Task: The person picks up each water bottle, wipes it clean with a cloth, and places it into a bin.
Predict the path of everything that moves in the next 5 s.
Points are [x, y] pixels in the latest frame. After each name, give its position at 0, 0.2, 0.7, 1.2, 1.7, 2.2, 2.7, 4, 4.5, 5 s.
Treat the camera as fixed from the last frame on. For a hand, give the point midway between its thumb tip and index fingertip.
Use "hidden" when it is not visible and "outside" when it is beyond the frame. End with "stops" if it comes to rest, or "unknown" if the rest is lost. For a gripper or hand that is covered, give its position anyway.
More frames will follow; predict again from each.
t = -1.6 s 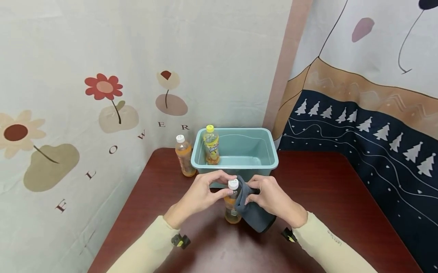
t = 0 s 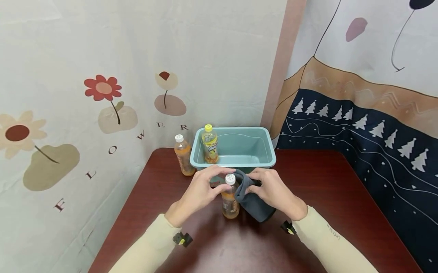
dark gray cloth: [254, 201] [250, 200] [253, 212] [252, 223] [254, 217] [251, 202] [250, 203] [254, 223] [254, 207] [254, 205]
right hand: [237, 186] [232, 186] [237, 197] [238, 211] [235, 201] [231, 186] [231, 189] [237, 207] [234, 190] [234, 188]

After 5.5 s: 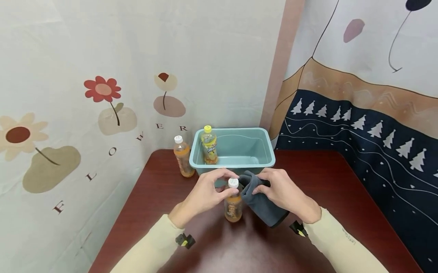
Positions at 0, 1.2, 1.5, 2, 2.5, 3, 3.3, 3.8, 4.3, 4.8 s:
dark gray cloth: [263, 202] [252, 208] [250, 219] [252, 225] [253, 221] [253, 208] [250, 205] [245, 206] [246, 212] [249, 224]
right hand: [246, 188] [237, 195] [236, 203] [240, 211] [237, 203] [235, 191] [232, 188] [230, 191] [234, 198] [235, 207]

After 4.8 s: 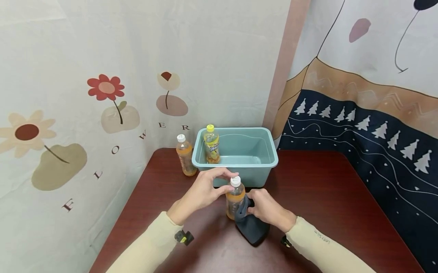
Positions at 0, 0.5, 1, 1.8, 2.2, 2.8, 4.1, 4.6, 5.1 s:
dark gray cloth: [250, 224] [252, 226] [252, 223] [251, 206] [250, 204] [260, 200] [249, 203] [246, 203] [250, 206]
right hand: [237, 207] [238, 209] [238, 203] [235, 189] [235, 188] [248, 184] [237, 187] [236, 189] [242, 192]

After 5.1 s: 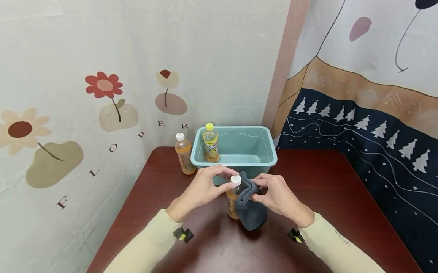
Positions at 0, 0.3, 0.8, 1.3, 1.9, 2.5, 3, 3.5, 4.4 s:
dark gray cloth: [250, 206] [252, 214] [256, 225] [256, 224] [256, 207] [253, 204] [254, 206] [257, 223] [258, 216]
right hand: [242, 192] [242, 198] [241, 209] [241, 206] [240, 190] [236, 187] [242, 193] [243, 208] [242, 197]

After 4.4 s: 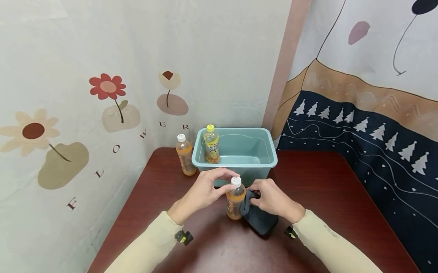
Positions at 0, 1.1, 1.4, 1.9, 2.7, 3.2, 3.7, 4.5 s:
dark gray cloth: [258, 216] [252, 205] [253, 205] [255, 219] [258, 223] [252, 213] [250, 205] [254, 203]
right hand: [242, 198] [237, 189] [239, 191] [240, 201] [238, 206] [238, 196] [233, 188] [242, 188]

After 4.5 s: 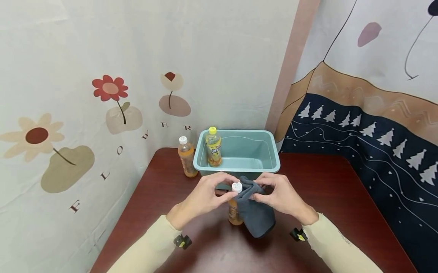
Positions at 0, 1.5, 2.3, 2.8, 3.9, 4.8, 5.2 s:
white-capped bottle of amber tea: [234, 207] [235, 169] [236, 136] [236, 131] [230, 149] stops
dark gray cloth: [255, 210] [269, 208] [269, 209] [269, 211] [271, 212] stops
left hand: [232, 191] [222, 146] [229, 109] [232, 109] [228, 128] [187, 133] [179, 141]
right hand: [244, 194] [261, 195] [260, 196] [260, 198] [263, 198] stops

